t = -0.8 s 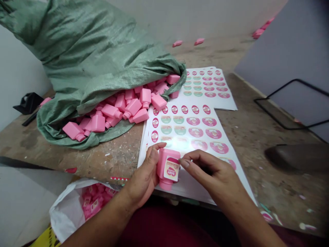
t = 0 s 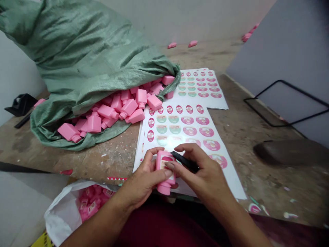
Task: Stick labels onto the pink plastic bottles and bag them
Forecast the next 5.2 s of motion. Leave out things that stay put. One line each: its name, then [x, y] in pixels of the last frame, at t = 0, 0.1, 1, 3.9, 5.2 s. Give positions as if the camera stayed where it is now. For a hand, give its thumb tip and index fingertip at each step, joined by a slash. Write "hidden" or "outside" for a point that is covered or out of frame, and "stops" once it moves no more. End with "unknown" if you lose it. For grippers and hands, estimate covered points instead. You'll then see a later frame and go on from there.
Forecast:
pink plastic bottle: [136, 116] [136, 116] [136, 116] [136, 116] [137, 125]
black pen-like tool: [185, 162] [185, 157] [198, 188] [210, 94] [185, 175]
white sticker sheet: [199, 87] [199, 87] [199, 87] [184, 155] [190, 143]
left hand: [176, 170]/[165, 152] [176, 170]/[166, 153] [124, 186]/[127, 173] [146, 152]/[147, 152] [144, 124]/[141, 114]
right hand: [170, 158]/[175, 154] [171, 155]/[175, 153] [189, 188]/[182, 181] [204, 96]/[205, 94] [178, 171]/[175, 172]

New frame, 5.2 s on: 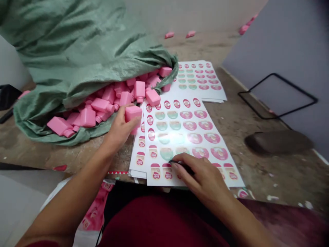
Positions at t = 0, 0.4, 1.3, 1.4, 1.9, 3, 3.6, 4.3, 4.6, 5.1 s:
pink plastic bottle: [134, 117] [143, 132] [147, 130] [148, 129] [147, 130] [147, 130] [148, 130] [159, 146] [159, 146] [148, 157]
pink and cream label: [153, 152] [153, 152] [153, 152] [153, 152] [153, 152] [153, 152] [161, 144] [162, 144] [161, 144] [149, 153]
black pen-like tool: [182, 165] [178, 155] [170, 147] [170, 147] [172, 146] [168, 145] hidden hidden [183, 140] [181, 140]
left hand: [141, 116]/[137, 105] [147, 126]/[143, 121] [149, 122]/[151, 119] [149, 122]/[151, 119] [148, 122]/[150, 120] [148, 122]/[152, 119] [154, 123]/[151, 120] [150, 125]/[160, 128] [167, 139]/[161, 132] [158, 165]/[149, 140]
right hand: [175, 162]/[172, 163] [173, 152]/[171, 151] [164, 142]/[166, 146] [163, 142]/[165, 146] [164, 143]/[166, 145] [161, 143]/[164, 144] [168, 134]/[175, 140] [167, 134]/[171, 142] [168, 134]/[172, 140] [167, 137]/[170, 133]

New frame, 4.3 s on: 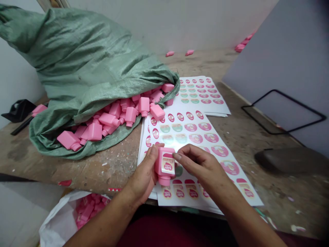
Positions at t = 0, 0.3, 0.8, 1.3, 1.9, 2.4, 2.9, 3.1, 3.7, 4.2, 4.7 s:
pink plastic bottle: [165, 165] [165, 165] [154, 177] hidden hidden hidden hidden hidden hidden hidden hidden
pink plastic bottle: [95, 132] [95, 132] [95, 132] [96, 132] [144, 162] [163, 154] stops
pink and cream label: [168, 164] [168, 163] [156, 172] hidden hidden hidden hidden hidden hidden hidden hidden
black pen-like tool: hidden [190, 159] [187, 160] [194, 161] [191, 174] [185, 187] [184, 182] [184, 182] [180, 181] [183, 182] [187, 183]
left hand: [156, 144]/[165, 145] [173, 159]/[167, 150] [165, 187]/[155, 158] [99, 137]/[92, 128] [148, 170]/[144, 150] [167, 152]/[164, 143] [168, 149]/[165, 142] stops
right hand: [173, 153]/[178, 161] [174, 153]/[178, 159] [173, 156]/[176, 151] [184, 164]/[182, 158] [180, 171]/[174, 166] [179, 181]/[175, 182] [179, 176]/[178, 180] [180, 176]/[177, 179] [176, 176]/[175, 180] [179, 176]/[177, 180] [178, 178]/[177, 179]

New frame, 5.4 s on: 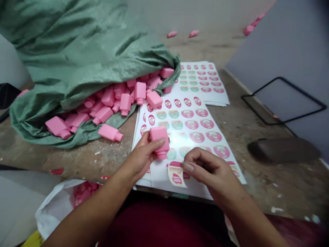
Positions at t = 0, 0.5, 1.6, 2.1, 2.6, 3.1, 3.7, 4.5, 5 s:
pink plastic bottle: [159, 141] [169, 158] [166, 167] hidden hidden hidden hidden hidden hidden
pink plastic bottle: [109, 133] [109, 133] [109, 133] [111, 137] [118, 135] [160, 147] stops
pink and cream label: [176, 175] [176, 159] [167, 164] hidden hidden hidden hidden hidden hidden
black pen-like tool: hidden hidden [196, 152] [192, 150] [192, 175] [190, 174] [189, 174] [189, 176] [189, 177]
left hand: [166, 140]/[162, 133] [159, 135]/[171, 137] [178, 172]/[165, 147] [110, 144]/[108, 130] [135, 141]/[117, 118] [168, 143]/[163, 136] stops
right hand: [179, 162]/[186, 169] [183, 150]/[187, 158] [178, 151]/[184, 147] [186, 152]/[183, 150] [182, 171]/[179, 170] [182, 166]/[180, 168] [181, 166]/[181, 170] [182, 165]/[190, 173] [177, 171]/[184, 176]

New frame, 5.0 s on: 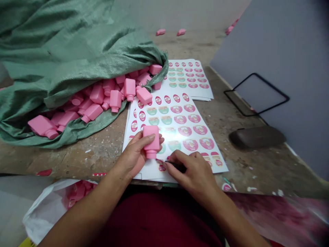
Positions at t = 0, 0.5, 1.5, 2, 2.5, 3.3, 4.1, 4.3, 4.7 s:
pink plastic bottle: [151, 141] [158, 147] [140, 165] hidden hidden hidden hidden hidden hidden
pink plastic bottle: [67, 119] [67, 119] [67, 119] [66, 120] [88, 110] [159, 139] stops
pink and cream label: [161, 165] [164, 152] [146, 158] hidden hidden hidden hidden hidden hidden
black pen-like tool: [177, 166] [178, 160] [181, 145] [189, 155] [196, 164] [184, 162] [185, 162] [184, 161] [186, 161]
left hand: [156, 134]/[155, 129] [151, 127]/[159, 130] [149, 170]/[146, 151] [65, 124]/[66, 119] [101, 117]/[89, 106] [166, 135]/[160, 129] stops
right hand: [167, 161]/[173, 165] [169, 145]/[179, 153] [165, 144]/[172, 139] unknown

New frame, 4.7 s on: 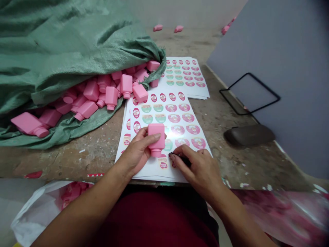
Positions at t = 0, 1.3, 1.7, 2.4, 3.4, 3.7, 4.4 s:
pink plastic bottle: [156, 139] [156, 140] [157, 139] [155, 139] [157, 139] [166, 147] [167, 153]
pink and cream label: [163, 163] [163, 163] [163, 163] [163, 163] [173, 158] [171, 151] [169, 149]
left hand: [161, 134]/[157, 129] [160, 134]/[156, 128] [161, 135]/[157, 128] [158, 133]/[156, 127] [161, 133]/[156, 128] [157, 126]/[164, 131] [177, 155]/[163, 135]
right hand: [171, 155]/[173, 158] [170, 156]/[171, 157] [171, 156]/[172, 158] [168, 156]/[175, 161] [177, 150]/[186, 160] [175, 144]/[183, 154] [181, 139]/[187, 148]

